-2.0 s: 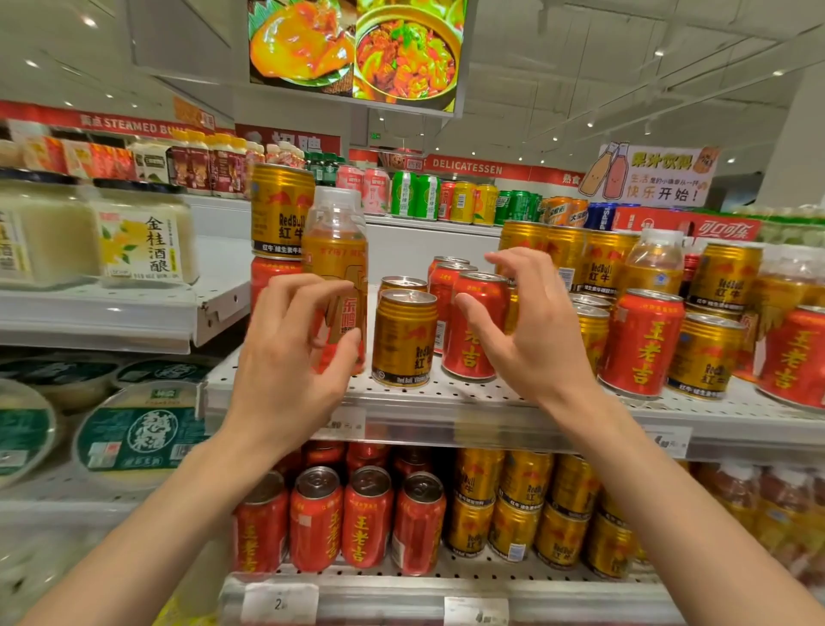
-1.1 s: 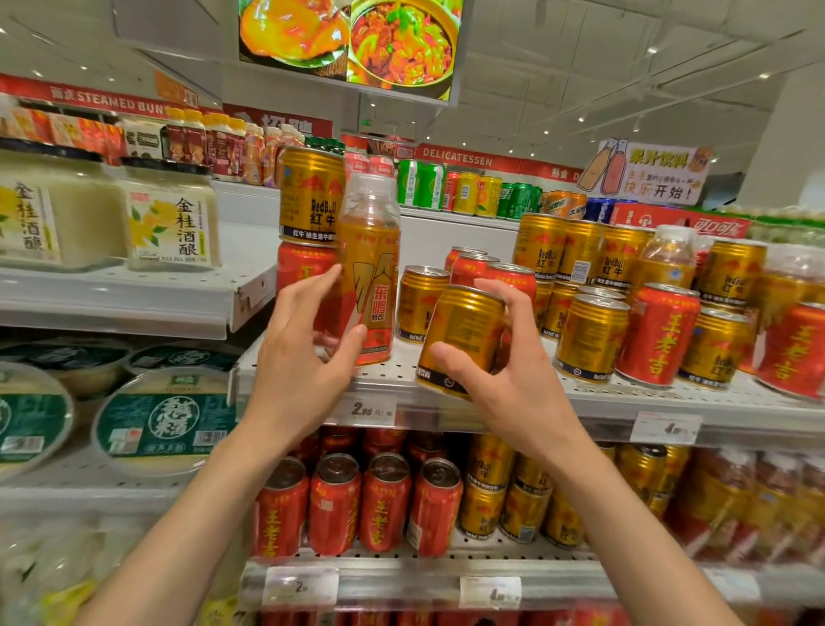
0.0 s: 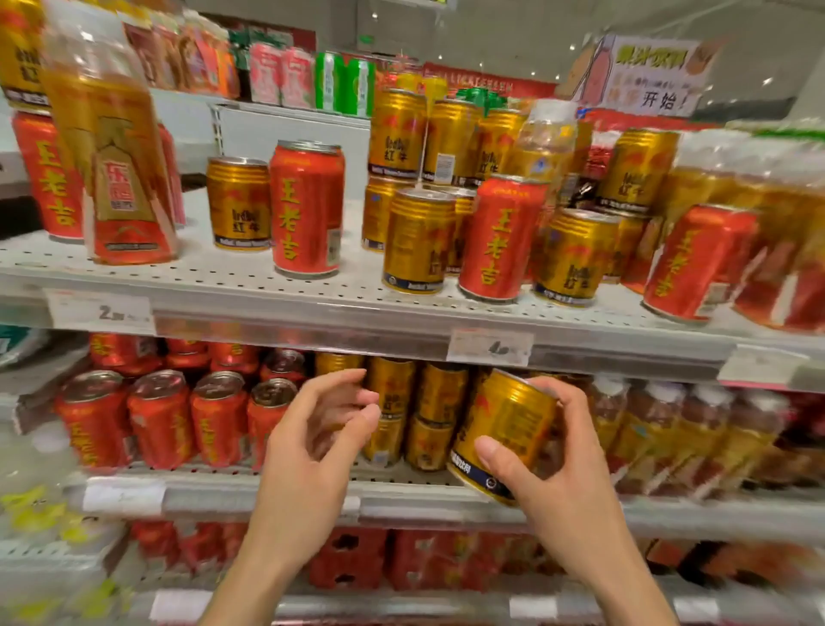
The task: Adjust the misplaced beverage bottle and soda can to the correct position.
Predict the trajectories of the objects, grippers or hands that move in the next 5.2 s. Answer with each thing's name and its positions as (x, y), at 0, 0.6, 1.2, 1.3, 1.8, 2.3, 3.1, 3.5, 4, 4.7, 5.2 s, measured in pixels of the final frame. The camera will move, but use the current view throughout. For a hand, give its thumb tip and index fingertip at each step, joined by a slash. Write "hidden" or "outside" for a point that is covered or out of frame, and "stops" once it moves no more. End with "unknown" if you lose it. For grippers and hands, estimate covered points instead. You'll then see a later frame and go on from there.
gold Red Bull can: (503, 435) (687, 322) (623, 275) (627, 276) (570, 258) (534, 256) stops
red Wanglaoji can: (501, 239) (501, 239) (508, 240) (514, 240) (475, 235) (447, 245) (148, 258) outside (0, 181) (5, 185) (111, 195)
amber energy drink bottle: (110, 139) (110, 139) (110, 139) (110, 139) (110, 139) (110, 139) (110, 139) (110, 139) (110, 139) (116, 153) (183, 163)
left hand: (374, 408)/(367, 378) (547, 299)/(536, 260) (565, 225)/(530, 174) (572, 226)/(533, 176) (530, 216)/(501, 150) (494, 226)/(467, 163) (126, 226)/(109, 153) outside outside outside (96, 170)/(85, 107)
right hand: (485, 450)/(525, 388) (659, 342)/(710, 269) (598, 294)/(634, 219) (613, 288)/(639, 218) (566, 273)/(575, 215) (530, 253)/(544, 208) (385, 313)/(390, 299) (220, 279)/(233, 268) (179, 264)/(196, 258) (57, 193)/(147, 133) (129, 204)/(210, 148)

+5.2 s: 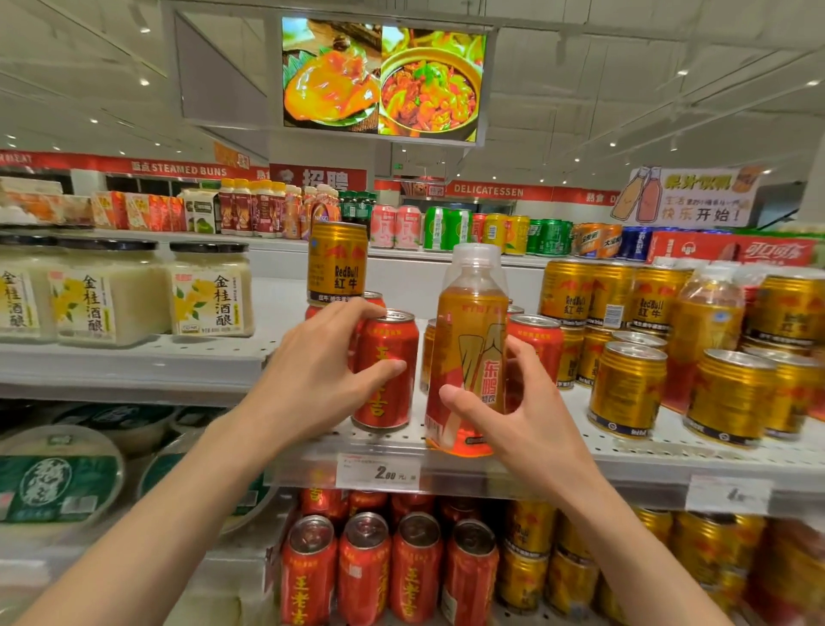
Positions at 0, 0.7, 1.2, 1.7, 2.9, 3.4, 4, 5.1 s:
amber energy drink bottle: (469, 351) (494, 409) (621, 536) outside hidden outside outside outside
left hand: (405, 361)/(388, 311) (389, 438)/(380, 394) (465, 561)/(456, 520) (739, 548)/(709, 512) outside outside outside outside
right hand: (444, 391)/(485, 336) (476, 457)/(511, 386) (619, 599)/(629, 520) outside unknown

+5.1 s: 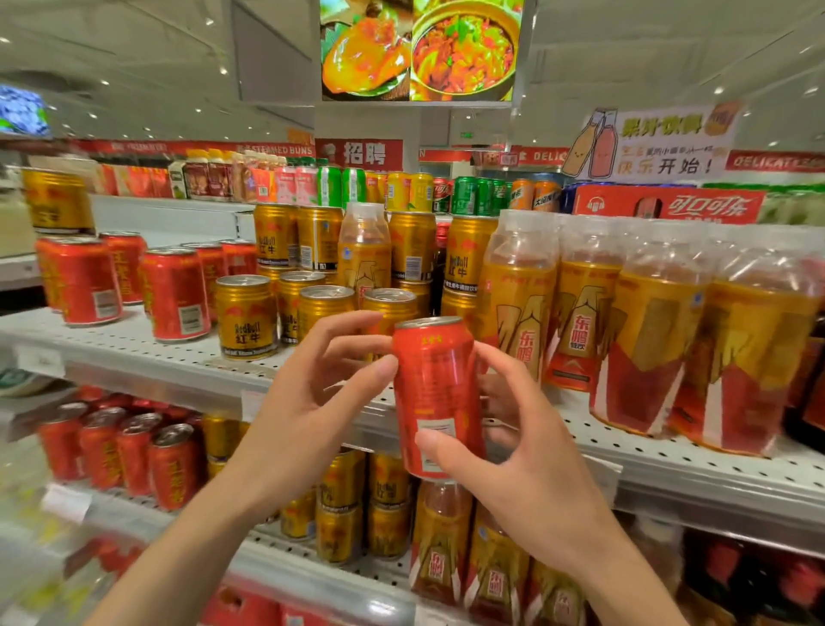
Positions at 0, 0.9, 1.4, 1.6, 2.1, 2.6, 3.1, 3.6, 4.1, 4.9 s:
red Wanglaoji can: (88, 281) (88, 281) (88, 281) (88, 281) (88, 281) (95, 273) (101, 268) (96, 259) stops
red Wanglaoji can: (438, 398) (222, 476) (162, 365) (119, 341) (66, 295) (54, 293) (62, 300) (99, 305) (77, 297) (87, 281)
gold Red Bull can: (167, 288) (167, 288) (167, 288) (167, 288) (167, 288) (167, 288) (167, 288) (167, 292) (37, 291) (19, 292)
left hand: (393, 365)/(389, 322) (40, 449)/(63, 418) (18, 354)/(35, 330) (3, 327)/(16, 306) (7, 285)/(11, 251) (96, 286)/(93, 232) (107, 276)/(122, 236) (164, 287)/(182, 253) (2, 284)/(70, 244) outside/(54, 260)
right hand: (417, 443)/(461, 339) (130, 508)/(225, 437) (69, 393)/(176, 328) (34, 364)/(123, 303) (21, 319)/(52, 243) (1, 311)/(60, 243) (25, 321)/(60, 248) (67, 325)/(107, 256) (46, 319)/(93, 254) (129, 302)/(169, 252)

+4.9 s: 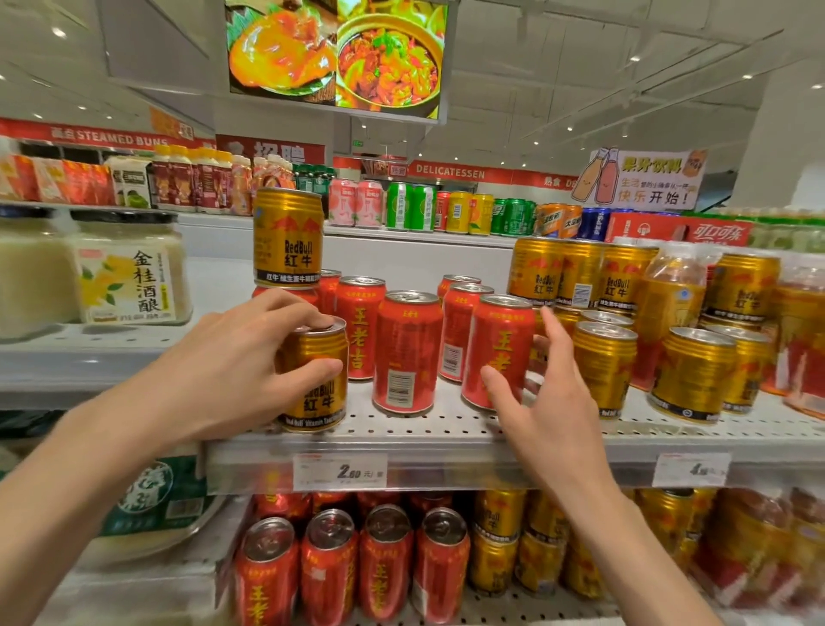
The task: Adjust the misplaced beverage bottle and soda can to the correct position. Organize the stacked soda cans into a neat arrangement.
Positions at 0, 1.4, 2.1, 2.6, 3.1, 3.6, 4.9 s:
gold Red Bull can: (311, 374) (594, 397) (536, 354) (544, 355) (548, 356) (554, 358) (557, 334)
gold Red Bull can: (287, 238) (287, 238) (287, 238) (287, 238) (287, 238) (294, 230) (522, 287)
left hand: (346, 359)/(341, 320) (649, 373)/(626, 339) (512, 345)/(488, 305) (507, 340)/(485, 303) (504, 342)/(485, 301) (403, 279)/(382, 241) (563, 258)/(539, 253)
right hand: (483, 369)/(542, 303) (611, 430)/(619, 323) (531, 378)/(536, 311) (530, 364)/(554, 326) (534, 359)/(550, 330) (548, 335)/(553, 310) (592, 324)/(565, 237)

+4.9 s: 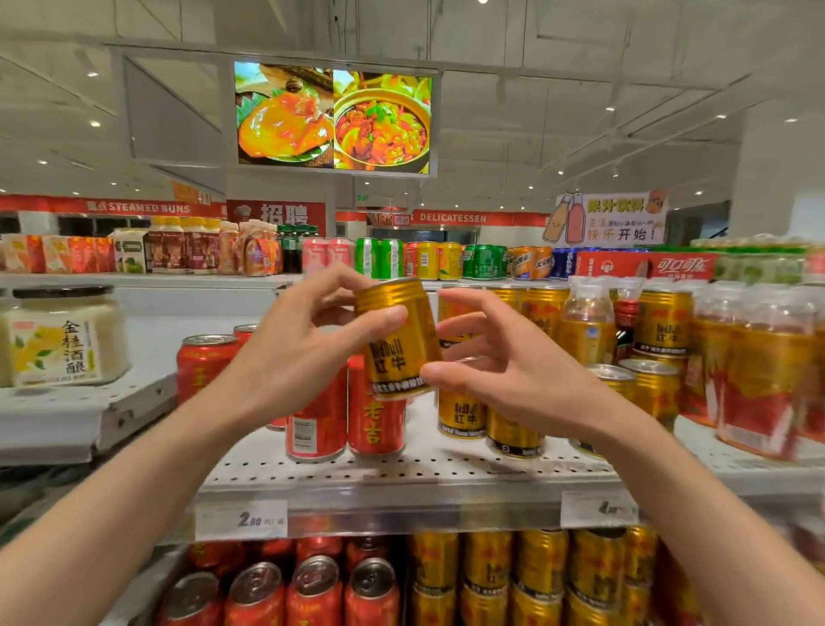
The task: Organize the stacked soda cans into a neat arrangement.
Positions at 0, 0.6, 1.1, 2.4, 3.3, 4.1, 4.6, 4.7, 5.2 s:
gold Red Bull can: (397, 337) (473, 369) (465, 419) (446, 406) stops
amber energy drink bottle: (586, 338) (586, 338) (586, 338) (586, 338) (586, 338) (591, 342) (606, 306) (618, 287) (700, 295)
left hand: (400, 312)/(390, 308) (402, 371)/(391, 343) (394, 383)/(388, 357) (463, 594)/(443, 539) (662, 496)/(638, 455) (568, 376)/(529, 359) (568, 371)/(534, 354) (570, 370)/(535, 351) (586, 369)/(556, 341)
right hand: (429, 369)/(432, 290) (455, 404)/(490, 329) (437, 435)/(453, 373) (605, 592)/(596, 574) (808, 496)/(778, 476) (579, 353)/(595, 333) (598, 302)/(610, 280) (612, 281)/(625, 263) (709, 278)/(693, 262)

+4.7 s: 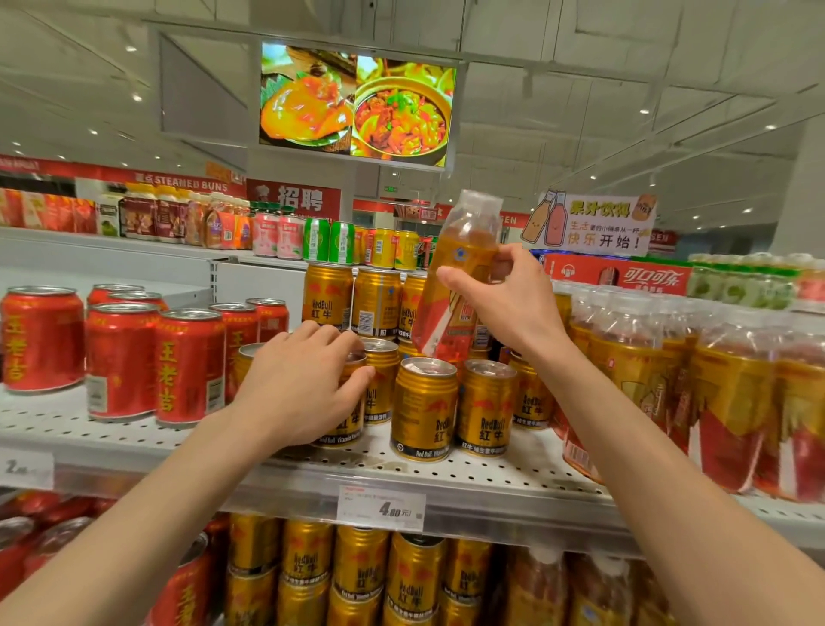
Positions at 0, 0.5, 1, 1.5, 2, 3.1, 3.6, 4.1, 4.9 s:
amber energy drink bottle: (458, 276) (501, 287) (599, 548) outside outside (685, 405) (689, 407) (691, 395) (691, 395)
left hand: (380, 358)/(369, 337) (383, 357)/(376, 327) (418, 510)/(420, 472) outside/(565, 605) (655, 483)/(627, 432) (630, 425)/(583, 351) (633, 427)/(583, 352) (598, 594)/(581, 532) (174, 588)/(182, 547)
right hand: (439, 267)/(480, 252) (489, 266)/(519, 252) (602, 544)/(606, 480) outside/(751, 602) outside (696, 426)/(755, 387) (704, 450)/(747, 404) (755, 609)/(745, 576) (338, 617)/(341, 599)

